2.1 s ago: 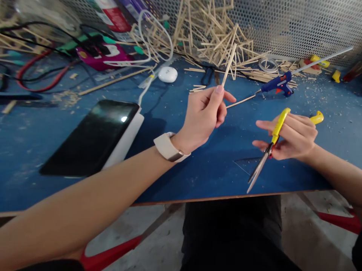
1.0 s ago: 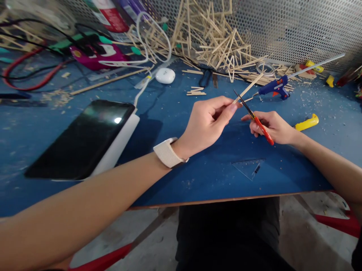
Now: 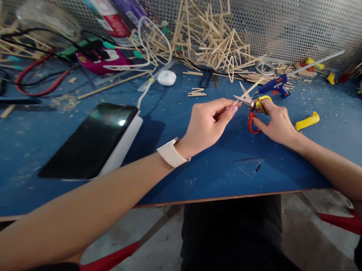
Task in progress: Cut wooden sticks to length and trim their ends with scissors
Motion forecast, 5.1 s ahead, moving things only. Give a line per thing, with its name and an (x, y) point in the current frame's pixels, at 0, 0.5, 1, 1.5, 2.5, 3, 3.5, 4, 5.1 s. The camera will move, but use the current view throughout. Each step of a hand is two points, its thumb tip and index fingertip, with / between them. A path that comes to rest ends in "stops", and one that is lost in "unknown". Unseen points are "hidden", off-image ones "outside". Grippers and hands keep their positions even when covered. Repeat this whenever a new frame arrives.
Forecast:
red and yellow handled scissors: (253, 105) (248, 106) (248, 103) (246, 112) stops
short wooden stick: (249, 90) (239, 88) (241, 86) (241, 88) (243, 92) (240, 90) (243, 88) (248, 89) (246, 92)
left hand: (237, 106)/(242, 108) (237, 100)/(235, 109) (241, 103)/(236, 109) (238, 102)/(235, 115) (234, 108)/(234, 120) (233, 106)/(229, 120) (243, 100)/(240, 112) (246, 103)/(240, 116) (247, 104)/(237, 114)
right hand: (251, 119)/(252, 110) (250, 120)/(250, 113) (249, 117)/(248, 110) (247, 122)/(244, 124) (247, 128)/(244, 126) (248, 121)/(243, 125) (249, 121)/(243, 122) (247, 124)/(243, 123) (247, 120)/(244, 124)

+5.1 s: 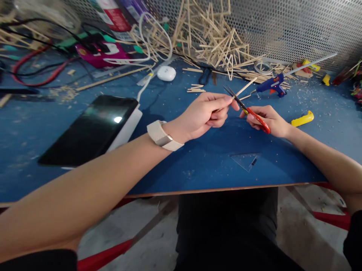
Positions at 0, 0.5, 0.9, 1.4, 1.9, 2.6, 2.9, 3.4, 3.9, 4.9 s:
left hand: (243, 100)/(234, 110) (239, 103)/(237, 110) (238, 102)/(236, 108) (235, 98)/(234, 108) (235, 99)/(235, 110) (232, 101)/(234, 108) (233, 99)/(234, 109) (238, 100)/(233, 111) (230, 99)/(225, 114) (229, 99)/(222, 115)

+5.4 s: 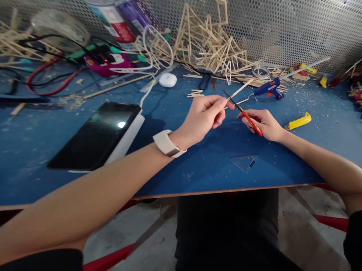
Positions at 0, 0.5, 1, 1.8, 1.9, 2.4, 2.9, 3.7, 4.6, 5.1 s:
red and yellow handled scissors: (242, 111) (241, 110) (241, 111) (244, 113) (245, 113) (245, 114) (243, 113) (248, 117) (247, 118) (248, 121)
short wooden stick: (239, 90) (239, 89) (241, 91) (244, 96) (246, 97) (246, 98) (243, 95) (251, 99) (251, 102) (252, 105)
left hand: (228, 100)/(228, 114) (231, 100)/(227, 116) (229, 103)/(231, 115) (235, 108)/(232, 120) (235, 110)/(235, 120) (238, 112)/(237, 121) (237, 110)/(231, 124) (246, 115)/(244, 126) (239, 117)/(235, 128) (239, 119)/(235, 129)
right hand: (240, 119)/(238, 123) (239, 118)/(243, 125) (239, 120)/(242, 125) (238, 130)/(242, 123) (240, 130)/(242, 124) (239, 125)/(244, 124) (239, 121)/(243, 125) (237, 134)/(248, 128) (235, 137)/(247, 125) (233, 131)/(251, 128)

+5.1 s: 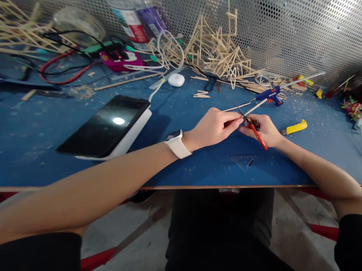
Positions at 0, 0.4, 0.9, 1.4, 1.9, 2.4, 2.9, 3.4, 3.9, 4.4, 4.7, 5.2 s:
red and yellow handled scissors: (249, 123) (249, 122) (250, 121) (248, 119) (247, 117) (247, 116) (246, 116) (247, 116) (248, 116) (247, 116) (247, 115) (246, 113)
short wooden stick: (254, 108) (253, 107) (254, 107) (251, 103) (249, 101) (248, 98) (249, 100) (250, 100) (251, 100) (250, 100) (249, 98) (247, 96)
left hand: (241, 120)/(237, 130) (241, 119)/(237, 129) (241, 119)/(239, 126) (239, 116)/(238, 124) (239, 112)/(236, 123) (236, 110)/(236, 119) (237, 112)/(236, 120) (242, 110)/(240, 120) (243, 113)/(241, 118) (239, 112)/(239, 122) (239, 111)/(234, 122) (239, 107)/(236, 116)
right hand: (235, 131)/(251, 130) (235, 130)/(253, 129) (237, 131)/(253, 129) (239, 131)/(248, 128) (241, 126)/(248, 127) (241, 125)/(249, 127) (238, 124)/(248, 127) (240, 123)/(250, 127) (240, 125)/(249, 127) (241, 120)/(247, 128) (238, 123)/(251, 129) (241, 125)/(248, 127)

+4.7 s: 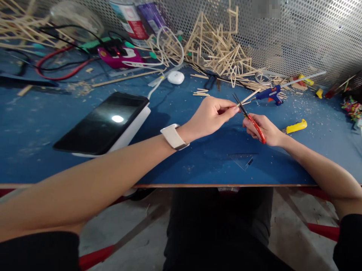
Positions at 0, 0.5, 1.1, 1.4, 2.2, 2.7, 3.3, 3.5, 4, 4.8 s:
short wooden stick: (249, 97) (247, 94) (229, 72) (240, 87) (245, 120) (247, 122) (246, 123) (246, 123) (248, 124) hidden
left hand: (238, 110)/(234, 120) (238, 106)/(235, 115) (230, 82)/(224, 100) (235, 98)/(232, 109) (241, 122)/(238, 126) (243, 124)/(236, 134) (244, 124)/(241, 134) (245, 124)/(241, 133) (253, 123)/(241, 134) (241, 116)/(241, 124)
right hand: (238, 122)/(250, 128) (241, 124)/(247, 126) (248, 120)/(252, 115) (251, 122)/(253, 116) (247, 121)/(245, 124) (248, 122)/(248, 130) (247, 122)/(247, 131) (247, 122)/(247, 131) (248, 122)/(249, 134) (254, 118)/(252, 128)

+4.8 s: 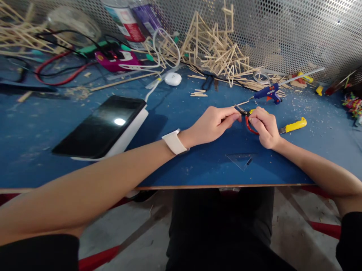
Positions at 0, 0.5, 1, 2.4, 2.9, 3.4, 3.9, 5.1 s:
red and yellow handled scissors: (247, 114) (247, 114) (247, 114) (247, 114) (247, 114) (252, 117) (287, 122) (295, 123)
long wooden stick: (240, 104) (240, 104) (240, 104) (228, 108) (228, 108) (224, 109) (230, 111) (269, 102)
left hand: (239, 115)/(239, 124) (230, 110)/(233, 112) (226, 122)/(232, 112) (219, 108)/(223, 107) (219, 108)/(221, 110) (208, 105)/(214, 108) (216, 106)/(230, 109) (239, 121)/(241, 122)
right hand: (252, 118)/(250, 128) (249, 119)/(248, 128) (247, 121)/(246, 130) (248, 119)/(239, 111) (240, 128)/(239, 132) (255, 125)/(254, 121) (290, 123)/(292, 122) (250, 116)/(251, 112)

